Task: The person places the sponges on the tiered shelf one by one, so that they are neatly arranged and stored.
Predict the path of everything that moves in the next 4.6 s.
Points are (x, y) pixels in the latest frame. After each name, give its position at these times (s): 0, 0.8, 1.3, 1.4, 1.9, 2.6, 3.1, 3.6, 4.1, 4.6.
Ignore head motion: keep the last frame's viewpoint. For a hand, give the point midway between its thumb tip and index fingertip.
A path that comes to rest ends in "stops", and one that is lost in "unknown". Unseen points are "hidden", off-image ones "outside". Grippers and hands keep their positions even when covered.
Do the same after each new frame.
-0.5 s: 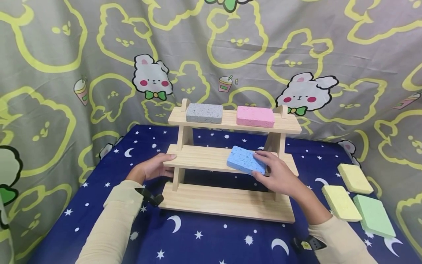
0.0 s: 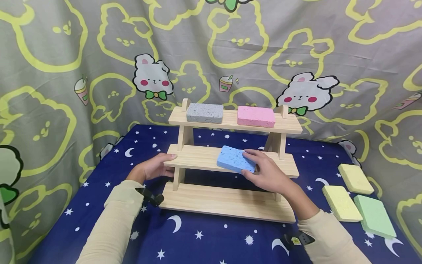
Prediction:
blue sponge: (236, 160) (223, 158) (217, 156) (215, 156) (210, 155) (206, 154) stops
right hand: (243, 163) (229, 159) (223, 157) (221, 157) (216, 156) (211, 155) (212, 155) (224, 156) (232, 157) (248, 159)

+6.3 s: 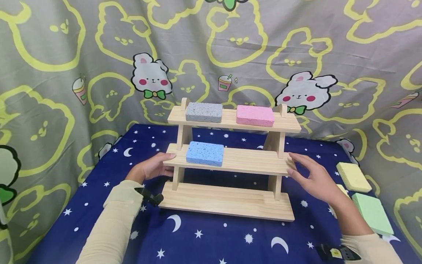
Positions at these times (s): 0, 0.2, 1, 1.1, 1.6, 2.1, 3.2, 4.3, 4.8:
yellow sponge: (343, 192) (343, 192) (343, 192) (343, 192) (343, 192) (343, 192) (339, 199) (334, 191) (327, 183)
right hand: (290, 163) (294, 164) (311, 172) (312, 174) (323, 179) (338, 186) (342, 207) (343, 199) (339, 187)

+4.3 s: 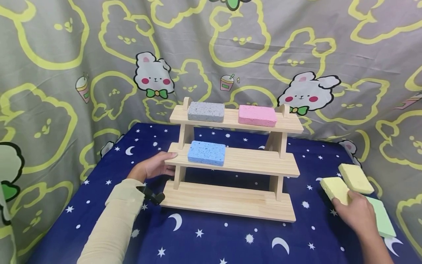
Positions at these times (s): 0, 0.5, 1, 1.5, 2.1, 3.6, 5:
yellow sponge: (338, 192) (332, 183) (326, 177) (310, 170) (280, 163) (257, 158) (257, 158)
right hand: (345, 200) (342, 188) (337, 180) (318, 173) (287, 165) (260, 159) (330, 168)

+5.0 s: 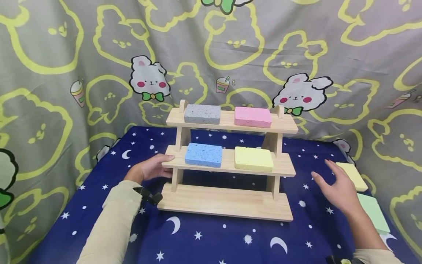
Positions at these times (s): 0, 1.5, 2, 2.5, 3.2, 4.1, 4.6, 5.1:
green sponge: (374, 213) (368, 210) (368, 210) (364, 209) (344, 200) (312, 197) (301, 199) (283, 200)
right hand: (324, 167) (370, 214) (373, 219) (370, 216) (352, 206) (321, 204) (309, 207) (290, 207)

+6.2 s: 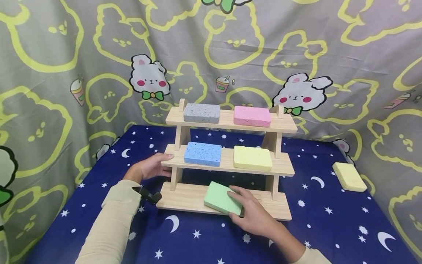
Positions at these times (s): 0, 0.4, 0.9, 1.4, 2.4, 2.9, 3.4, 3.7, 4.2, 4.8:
green sponge: (224, 199) (212, 199) (204, 197) stops
right hand: (228, 205) (217, 203) (209, 200) (208, 201) (253, 199) (295, 192) (342, 183) (356, 184) (361, 190) (357, 187)

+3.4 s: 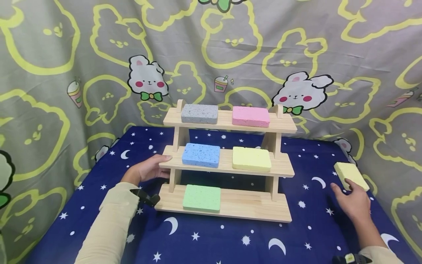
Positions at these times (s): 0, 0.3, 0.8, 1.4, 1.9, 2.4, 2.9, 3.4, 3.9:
yellow sponge: (351, 176) (350, 176) (352, 176) (350, 176) (350, 176) (347, 182) (333, 191) (317, 202) hidden
right hand: (344, 183) (358, 184) (363, 191) (359, 187) (361, 187) (362, 193) (352, 203) (335, 213) unknown

